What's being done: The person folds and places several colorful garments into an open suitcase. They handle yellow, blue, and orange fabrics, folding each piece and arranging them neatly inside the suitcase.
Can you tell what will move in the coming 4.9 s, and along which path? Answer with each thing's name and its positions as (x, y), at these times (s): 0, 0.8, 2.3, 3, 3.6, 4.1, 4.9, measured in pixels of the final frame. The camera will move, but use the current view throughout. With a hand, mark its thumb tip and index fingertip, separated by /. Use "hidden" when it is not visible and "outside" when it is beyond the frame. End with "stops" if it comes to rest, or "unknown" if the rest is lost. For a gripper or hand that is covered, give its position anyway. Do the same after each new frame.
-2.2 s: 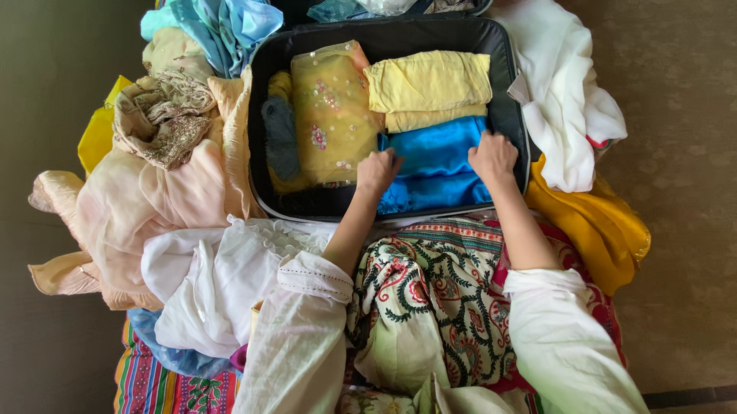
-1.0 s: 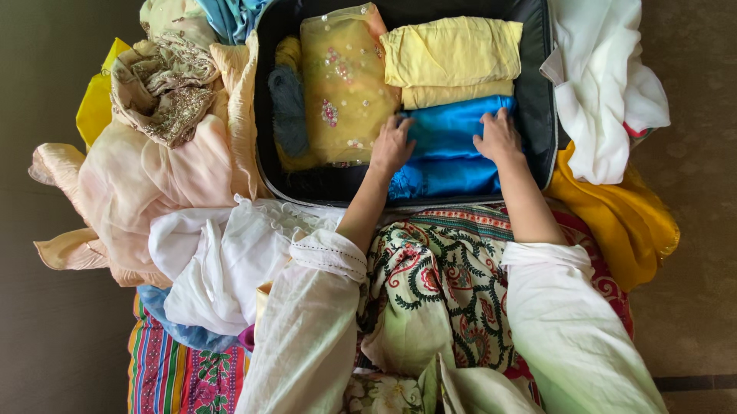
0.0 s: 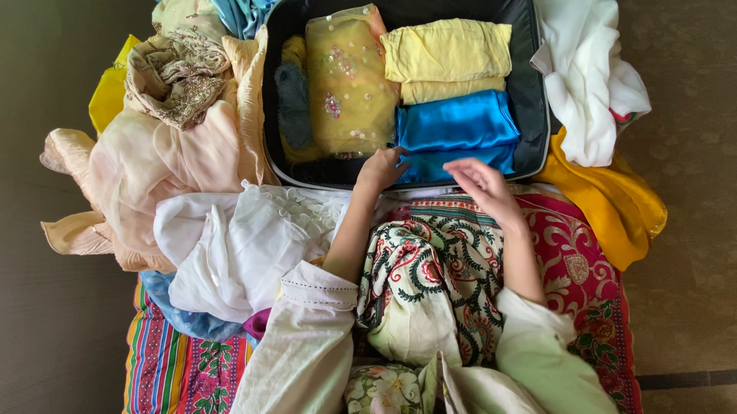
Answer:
cream paisley patterned garment: (430, 285) (432, 283) (475, 240) (363, 203) (407, 243) (423, 247) (433, 278)
mustard orange scarf with gold trim: (610, 205) (610, 205) (610, 205) (610, 205) (610, 205) (626, 209) (541, 149)
left hand: (407, 163)/(404, 152) (411, 164)/(408, 153) (470, 244)/(434, 182) (350, 202)/(386, 192) (382, 237)/(372, 185) (428, 240)/(423, 217) (454, 344)/(457, 330)
right hand: (454, 177)/(447, 171) (422, 285)/(426, 281) (494, 171)/(472, 164) (431, 239)/(423, 190) (485, 221)/(497, 191) (553, 184)/(588, 167) (583, 126)/(573, 100)

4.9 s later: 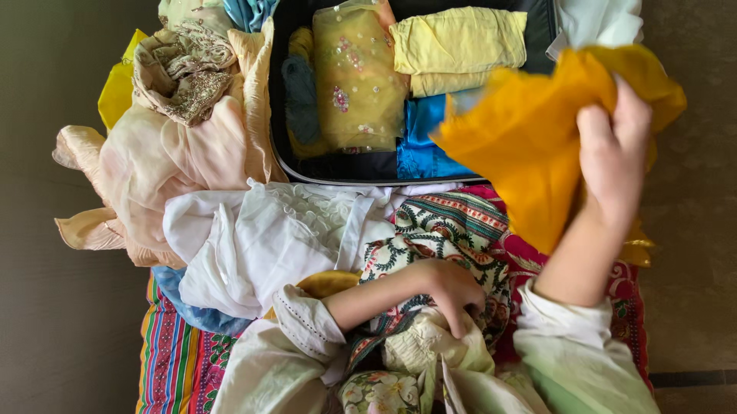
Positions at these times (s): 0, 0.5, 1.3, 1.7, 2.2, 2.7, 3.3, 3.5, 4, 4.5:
cream paisley patterned garment: (435, 270) (407, 271) stops
mustard orange scarf with gold trim: (547, 138) (509, 134) (486, 146) (464, 135) (429, 125) (388, 85) (404, 100) (372, 94) (326, 112) (375, 124)
left hand: (457, 337)/(460, 323) (477, 187)/(483, 172) (432, 144)/(418, 110) (402, 121)/(406, 114) (342, 118)/(353, 107) (350, 129)/(365, 115) (385, 88)/(389, 90) (425, 57)/(435, 49) (385, 58)/(391, 52) (508, 175)/(498, 156)
right hand: (591, 114)/(582, 87) (470, 97)/(458, 90) (434, 120)/(449, 106) (414, 131)/(436, 115) (436, 163)/(459, 150) (410, 94)/(402, 86) (365, 167)/(364, 157) (296, 149)/(283, 138) (441, 145)/(421, 149) (509, 108)/(493, 105)

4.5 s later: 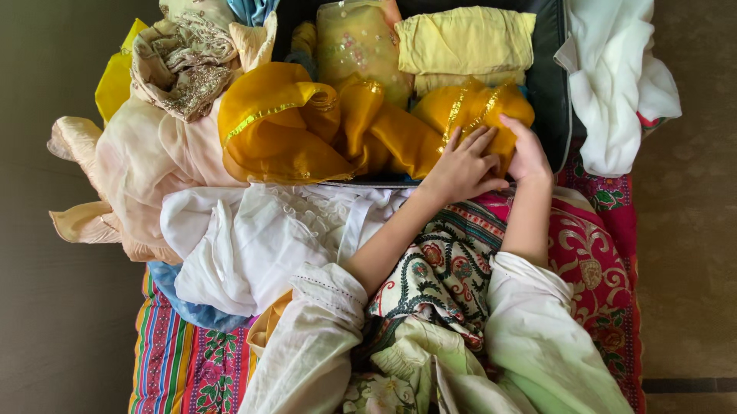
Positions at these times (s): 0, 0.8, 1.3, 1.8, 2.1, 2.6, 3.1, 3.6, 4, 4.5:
mustard orange scarf with gold trim: (374, 127) (451, 109) (367, 92) (340, 86) (349, 107) (388, 106) (392, 103) (386, 109) stops
left hand: (507, 183)/(498, 163) (379, 98)/(393, 91) (242, 48)/(258, 38) (255, 81)/(262, 76) (324, 156)/(322, 156) (434, 129)/(436, 112) (427, 109)/(430, 105) (452, 125)/(439, 104) (447, 140)/(444, 109) (444, 134)/(440, 103)
right hand: (511, 114)/(495, 109) (612, 79)/(597, 56) (532, 84)/(525, 72) (505, 95)/(509, 83) (500, 109)/(526, 81) (454, 142)/(470, 105) (472, 126)/(474, 117) (455, 153)/(455, 143) (487, 115)/(495, 113) (476, 138)/(481, 121)

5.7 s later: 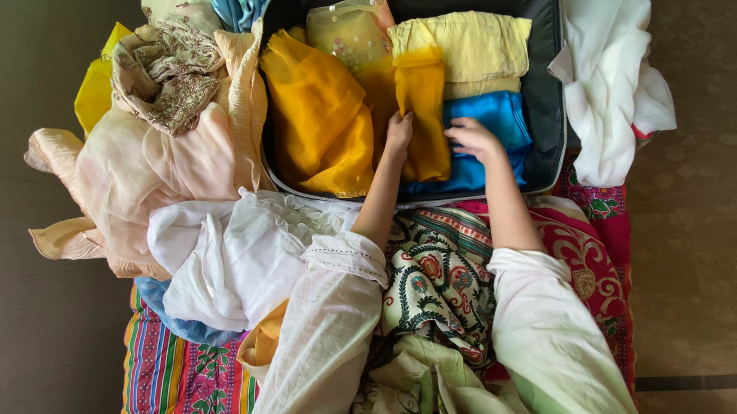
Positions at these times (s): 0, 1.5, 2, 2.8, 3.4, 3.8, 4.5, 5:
mustard orange scarf with gold trim: (359, 113) (409, 115) (396, 115) (372, 118) (370, 124) (367, 123) (406, 115) (396, 113)
left hand: (411, 112)/(413, 107) (400, 127)/(405, 111) (462, 178)/(472, 145) (433, 107)/(433, 108) (406, 116)/(397, 97) (407, 115)/(410, 99) (409, 114)/(413, 92) (434, 129)/(430, 89)
right hand: (446, 131)/(450, 120) (501, 112)/(515, 105) (475, 144)/(511, 96) (448, 155)/(444, 118) (464, 133)/(467, 124) (448, 127)/(449, 125) (491, 111)/(512, 97) (489, 115)/(507, 102)

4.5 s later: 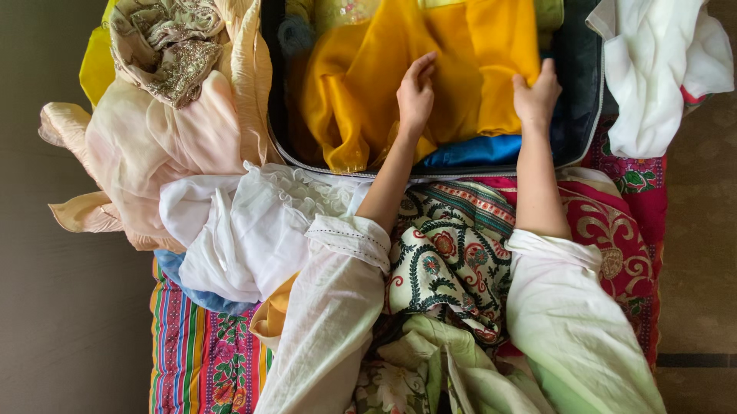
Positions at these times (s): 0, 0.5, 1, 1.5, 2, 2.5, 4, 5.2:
mustard orange scarf with gold trim: (420, 83) (410, 80) (392, 81) (393, 79) (405, 76) (434, 80) (387, 92) (418, 63)
left hand: (423, 82)/(428, 56) (451, 97)/(447, 51) (448, 134)/(421, 68) (433, 132)/(422, 69) (416, 120)/(417, 68) (308, 79)/(307, 43) (423, 80)/(425, 73) (476, 124)/(494, 120)
right hand: (515, 76)/(540, 60) (513, 80)/(533, 66) (454, 90)/(468, 76) (491, 75)/(497, 67) (484, 93)/(487, 82) (536, 83)/(546, 73) (463, 115)/(482, 99) (517, 19)/(496, 15)

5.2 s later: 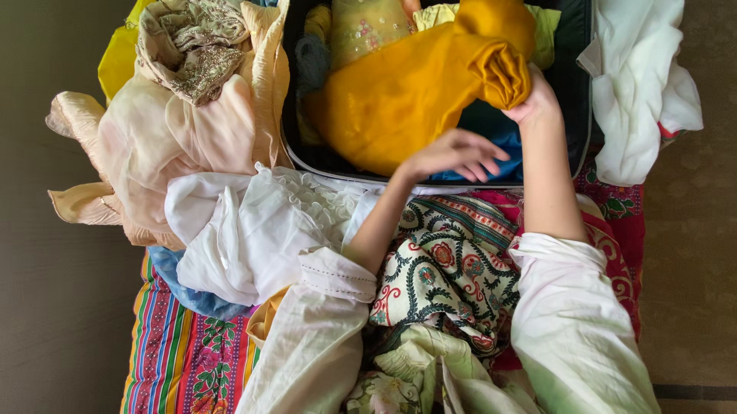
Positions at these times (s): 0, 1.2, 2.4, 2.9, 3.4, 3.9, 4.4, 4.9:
mustard orange scarf with gold trim: (420, 86) (424, 90) (424, 106) (428, 104) (426, 103) (430, 114) stops
left hand: (474, 140)/(489, 138) (369, 90)/(377, 87) (343, 77)/(323, 64) (404, 143)/(409, 119) (354, 64)/(327, 56) (345, 137)/(343, 125) (411, 110)/(381, 77) (382, 116)/(385, 130)
right hand: (510, 52)/(491, 49) (503, 106)/(498, 93) (501, 123)/(521, 109) (448, 123)/(457, 82) (423, 135)/(428, 120) (447, 124)/(450, 114) (437, 124)/(439, 116) (414, 113)/(408, 82)

